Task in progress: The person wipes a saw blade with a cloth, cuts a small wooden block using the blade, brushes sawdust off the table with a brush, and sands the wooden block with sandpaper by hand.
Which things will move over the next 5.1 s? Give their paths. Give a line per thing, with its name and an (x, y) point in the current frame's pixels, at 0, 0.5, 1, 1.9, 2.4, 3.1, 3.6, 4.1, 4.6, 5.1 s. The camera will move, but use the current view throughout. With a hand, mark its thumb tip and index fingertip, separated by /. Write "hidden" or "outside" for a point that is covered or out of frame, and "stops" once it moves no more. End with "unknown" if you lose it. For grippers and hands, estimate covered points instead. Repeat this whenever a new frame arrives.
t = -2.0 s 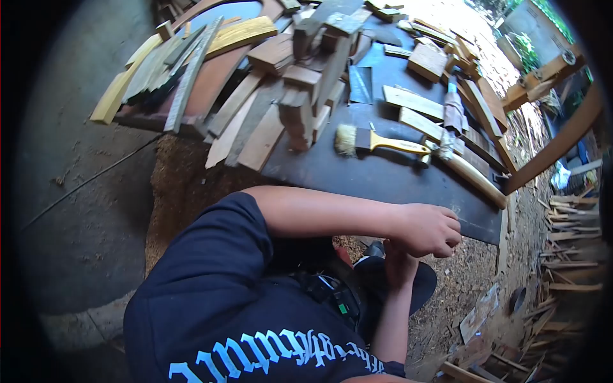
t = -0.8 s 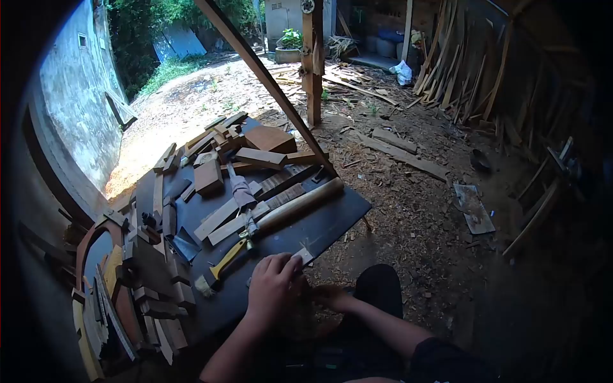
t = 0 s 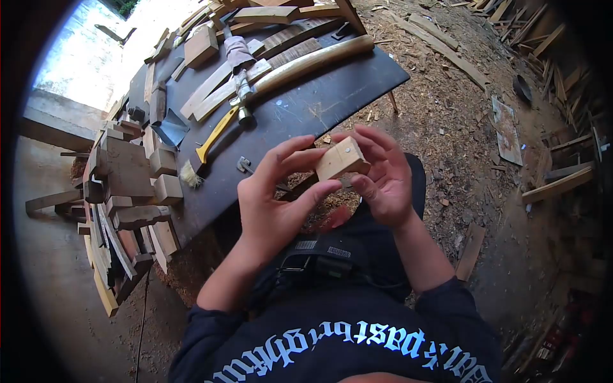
small wooden block: (342, 160) (396, 164) (394, 170) (387, 173) (359, 111) (348, 106) (351, 80) (345, 84) (341, 99) (350, 104)
dark sandpaper piece: (170, 129) (170, 129) (179, 120) (334, 103) (338, 104) (322, 108) (328, 110) (326, 113) (321, 115) (325, 107)
left hand: (334, 184)/(309, 137) (202, 110)/(189, 107) (172, 133)/(164, 127) (318, 124)/(329, 115) (329, 132)/(337, 99) (327, 130)/(310, 57) (328, 127)/(308, 56) (330, 130)/(303, 57) (329, 129)/(305, 58) (329, 131)/(312, 62)
right hand: (353, 173)/(360, 124) (401, 154)/(386, 152) (380, 170)/(389, 159) (379, 166)/(380, 158) (350, 116)/(363, 102) (337, 116)/(349, 102) (337, 98)/(352, 89) (335, 99)/(347, 90) (331, 107)/(344, 95) (339, 118)/(353, 104)

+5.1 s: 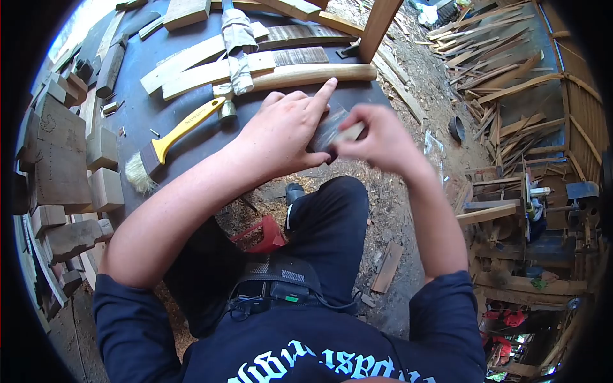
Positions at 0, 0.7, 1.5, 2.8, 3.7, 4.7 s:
small wooden block: (349, 133) (337, 138) (323, 124) (352, 128) (354, 128) (372, 131)
left hand: (322, 156)/(334, 80) (320, 157)/(337, 82) (325, 152)/(332, 57) (323, 160)/(326, 117) (318, 156)/(324, 114) (319, 157)/(321, 114)
right hand: (338, 146)/(350, 133) (324, 150)/(334, 132) (306, 134)/(317, 121) (341, 141)/(350, 126) (340, 140)/(351, 128) (366, 144)/(359, 129)

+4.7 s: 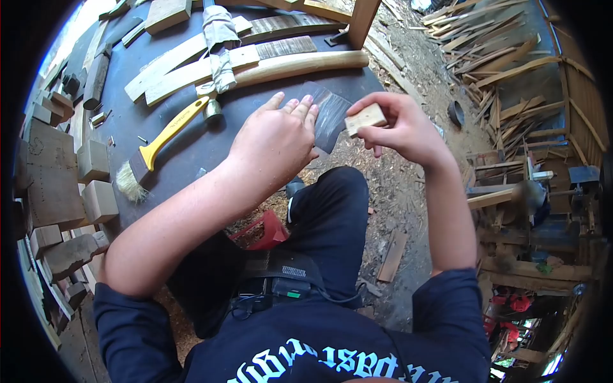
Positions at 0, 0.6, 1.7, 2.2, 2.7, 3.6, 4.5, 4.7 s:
small wooden block: (365, 120) (329, 118) (343, 97) (331, 119) (337, 116) (339, 122) (339, 117) (352, 107)
right hand: (359, 133)/(352, 118) (329, 125)/(336, 117) (331, 118)/(337, 109) (329, 129)/(333, 119) (330, 135)/(335, 125) (331, 146)/(338, 111) (331, 141)/(337, 109) (340, 125)/(348, 95)

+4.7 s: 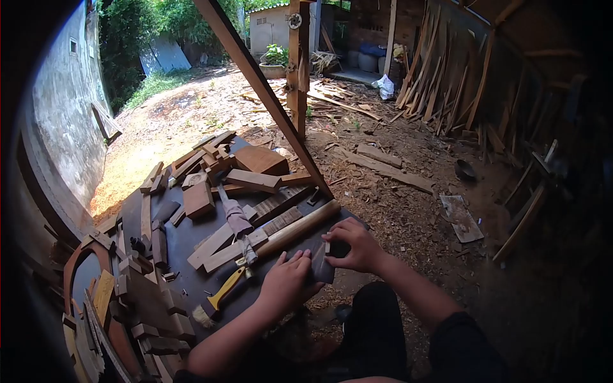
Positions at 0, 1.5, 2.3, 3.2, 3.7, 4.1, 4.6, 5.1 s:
small wooden block: (332, 247) (322, 256) hidden hidden hidden hidden hidden hidden
dark sandpaper piece: (322, 265) (321, 266) (305, 275) (316, 278) (323, 268) (301, 278) (318, 269) (310, 276)
left hand: (321, 286)/(308, 260) (320, 286)/(307, 258) (313, 284)/(306, 253) (330, 279)/(320, 265) (318, 279)/(315, 257) (311, 280)/(310, 257) (309, 285)/(304, 260) (316, 286)/(307, 254)
right hand: (329, 262)/(327, 241) (319, 256)/(313, 244) (321, 277)/(321, 263) (309, 265)/(313, 257) (313, 256)/(315, 246) (316, 279)/(318, 268) (324, 256)/(327, 244) (324, 275)/(326, 267)

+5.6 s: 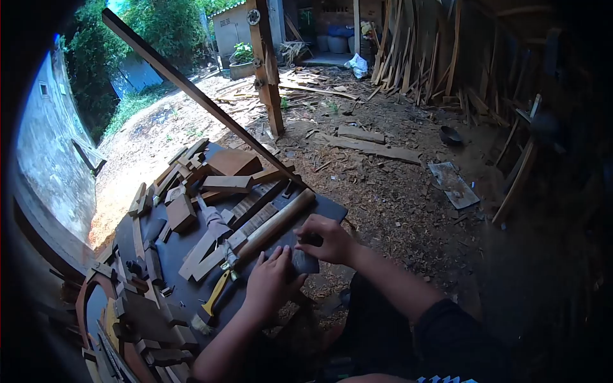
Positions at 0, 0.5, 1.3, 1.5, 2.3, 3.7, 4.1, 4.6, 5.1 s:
small wooden block: (308, 238) (301, 249) (307, 247) (305, 245) (301, 245) (308, 245) (305, 242) (307, 249) (308, 238)
right hand: (298, 248)/(298, 234) (298, 253)/(296, 239) (304, 252)/(303, 238) (300, 248)/(305, 242) (300, 259)/(309, 248) (306, 254)/(307, 235) (307, 250)/(301, 244) (307, 260)/(306, 255) (305, 249)/(306, 243)

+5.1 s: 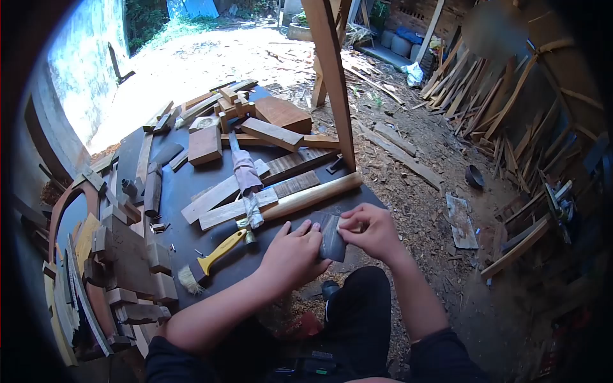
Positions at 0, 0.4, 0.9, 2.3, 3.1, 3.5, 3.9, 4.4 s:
small wooden block: (349, 226) (350, 227) (349, 223) (341, 260) (341, 236) (345, 222) (343, 229) (349, 221)
right hand: (341, 236)/(343, 230) (342, 238)/(344, 231) (340, 236)/(343, 228) (337, 268)/(334, 262) (334, 246)/(324, 219) (342, 230)/(332, 203) (343, 239)/(331, 214) (344, 230)/(334, 204)

